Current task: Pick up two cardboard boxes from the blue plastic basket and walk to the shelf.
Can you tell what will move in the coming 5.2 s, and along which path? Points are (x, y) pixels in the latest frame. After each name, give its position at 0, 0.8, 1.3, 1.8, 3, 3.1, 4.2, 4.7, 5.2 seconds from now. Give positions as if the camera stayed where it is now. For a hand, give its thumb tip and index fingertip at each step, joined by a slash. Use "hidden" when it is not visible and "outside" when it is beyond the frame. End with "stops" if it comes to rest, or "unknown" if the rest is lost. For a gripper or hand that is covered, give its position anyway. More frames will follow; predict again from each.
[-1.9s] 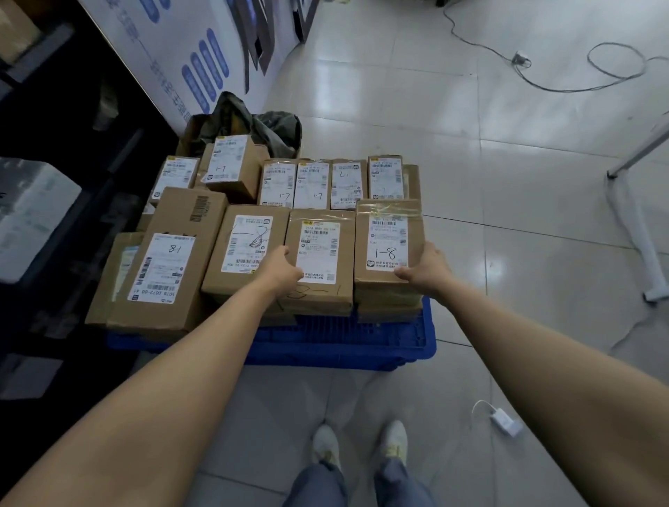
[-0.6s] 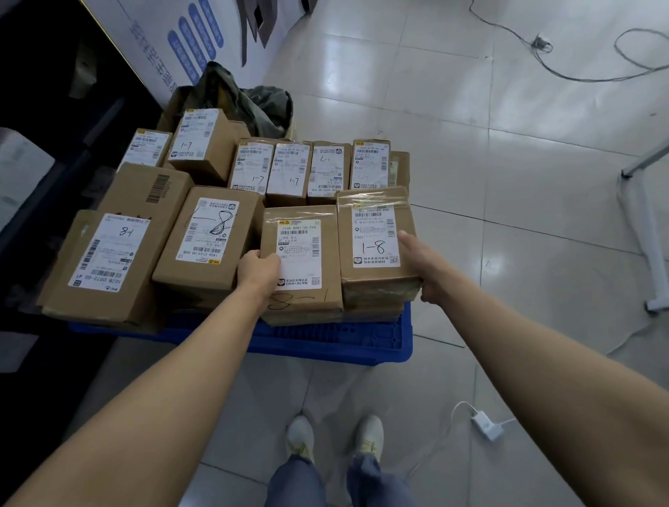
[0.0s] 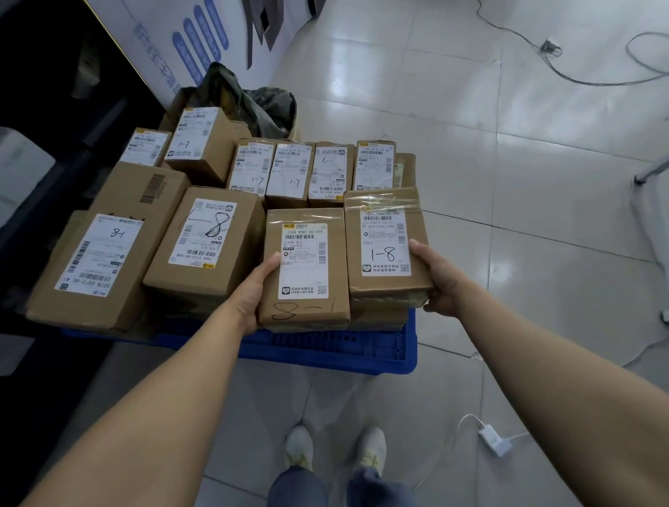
cardboard box with 8-1 written below its label: (305, 267) (224, 158) hidden hidden hidden hidden hidden hidden hidden
taped cardboard box with 1-8 on its label: (387, 247) (387, 146) outside hidden hidden hidden hidden hidden hidden
left hand: (284, 255)/(296, 265) (185, 143)/(221, 165) outside unknown
right hand: (408, 244)/(398, 261) (431, 136)/(409, 171) outside/(100, 15) unknown

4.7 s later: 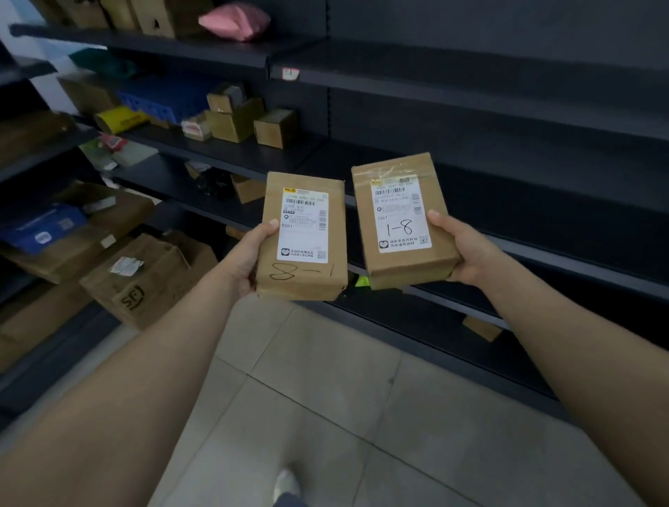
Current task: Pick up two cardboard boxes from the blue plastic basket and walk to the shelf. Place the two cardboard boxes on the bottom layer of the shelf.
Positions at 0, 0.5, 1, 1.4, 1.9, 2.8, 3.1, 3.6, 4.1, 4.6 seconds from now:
cardboard box with 8-1 written below its label: (303, 234) (271, 223) (275, 217) (283, 214) (311, 227) (322, 218) (302, 191) (302, 191) hidden hidden
taped cardboard box with 1-8 on its label: (403, 220) (312, 203) (310, 201) (306, 206) (326, 221) (337, 211) (320, 180) (320, 180) hidden hidden
left hand: (280, 222)/(291, 233) (261, 215)/(265, 225) (272, 208)/(269, 222) (282, 212)/(282, 220) (308, 226)/(308, 235) (319, 226)/(318, 222) (349, 221)/(356, 218) (408, 108)/(438, 89) unknown
right hand: (426, 214)/(419, 223) (371, 228)/(368, 239) (354, 233)/(351, 241) (342, 238)/(346, 248) (359, 245)/(361, 252) (371, 248)/(371, 252) (367, 221)/(377, 220) (434, 123)/(470, 105) unknown

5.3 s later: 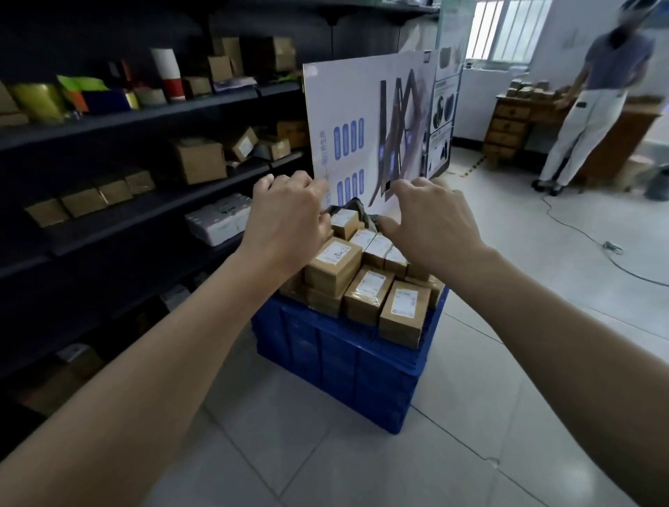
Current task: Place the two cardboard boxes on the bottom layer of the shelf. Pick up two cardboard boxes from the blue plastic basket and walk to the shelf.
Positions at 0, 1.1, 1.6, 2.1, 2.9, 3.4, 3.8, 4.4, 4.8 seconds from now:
long cardboard box with printed barcode: (296, 277) (296, 277) (296, 277) (296, 277) (302, 268) (302, 209) (270, 153) (114, 114) outside
cardboard box with a large scribbled 8: (333, 263) (333, 263) (333, 263) (333, 263) (337, 252) (338, 194) (313, 141) (207, 95) (35, 100)
left hand: (326, 208)/(321, 180) (282, 179)/(284, 172) (286, 222)/(285, 219) (287, 246)/(283, 245) (292, 237)/(294, 246) (283, 174)/(288, 186) (249, 124)/(259, 133) (114, 84)/(130, 94) outside
right hand: (382, 211)/(391, 192) (318, 187)/(330, 183) (327, 231)/(339, 225) (331, 258)/(346, 265) (340, 249)/(341, 260) (337, 187)/(350, 202) (311, 133)/(323, 148) (217, 88)/(218, 90) (58, 87)/(54, 90)

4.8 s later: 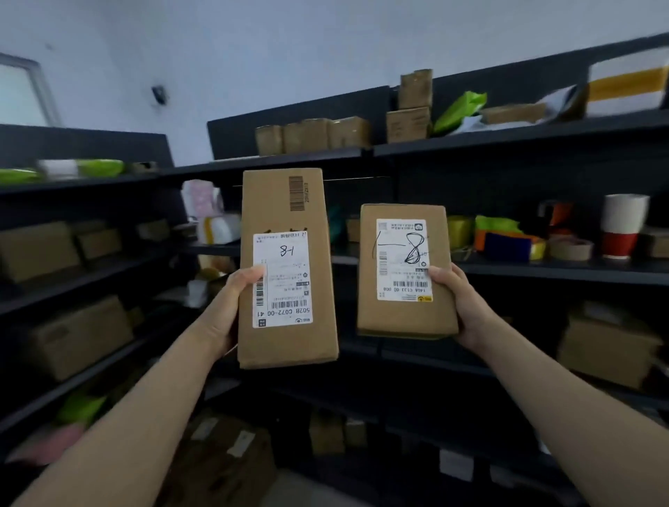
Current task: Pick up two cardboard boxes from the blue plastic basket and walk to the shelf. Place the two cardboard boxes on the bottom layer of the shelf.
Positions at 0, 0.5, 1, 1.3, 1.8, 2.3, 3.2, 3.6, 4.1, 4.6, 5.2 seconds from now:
long cardboard box with printed barcode: (286, 268) outside outside outside hidden hidden hidden hidden hidden outside outside
cardboard box with a large scribbled 8: (406, 270) (162, 313) outside outside outside outside hidden outside outside outside outside
left hand: (262, 272)/(283, 275) outside outside outside unknown
right hand: (424, 270)/(430, 262) (185, 308)/(203, 296) (11, 358)/(26, 343) outside outside outside unknown

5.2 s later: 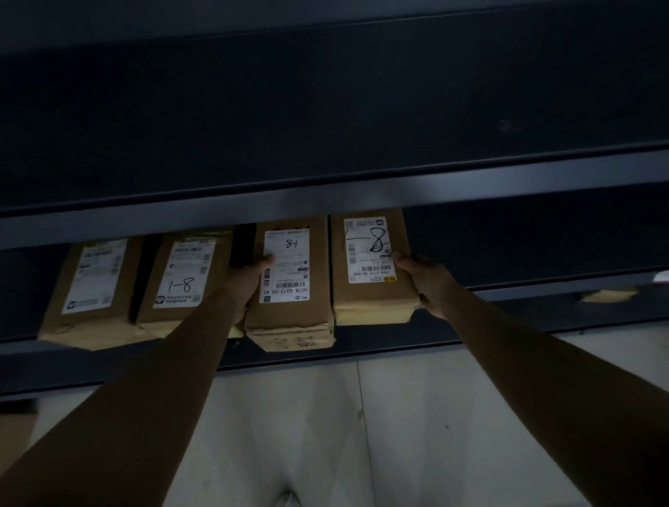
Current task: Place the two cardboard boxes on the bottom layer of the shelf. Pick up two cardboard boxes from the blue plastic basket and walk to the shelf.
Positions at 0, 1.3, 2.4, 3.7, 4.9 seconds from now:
long cardboard box with printed barcode: (291, 274) (333, 296) stops

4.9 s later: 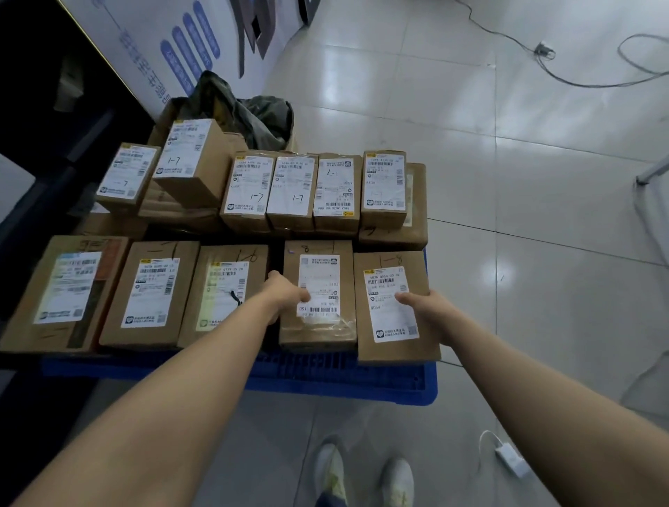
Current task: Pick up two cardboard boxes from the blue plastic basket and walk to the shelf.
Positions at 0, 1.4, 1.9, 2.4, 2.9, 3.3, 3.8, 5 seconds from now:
tape-wrapped cardboard box marked 8-1 at one end: (318, 293) (185, 90) hidden hidden hidden hidden hidden hidden
flat cardboard box marked 1-8 above its label: (394, 305) (369, 94) outside hidden hidden hidden hidden hidden
left hand: (307, 297)/(279, 281) (138, 67)/(119, 66) unknown
right hand: (392, 296)/(403, 299) (387, 80)/(405, 101) outside unknown

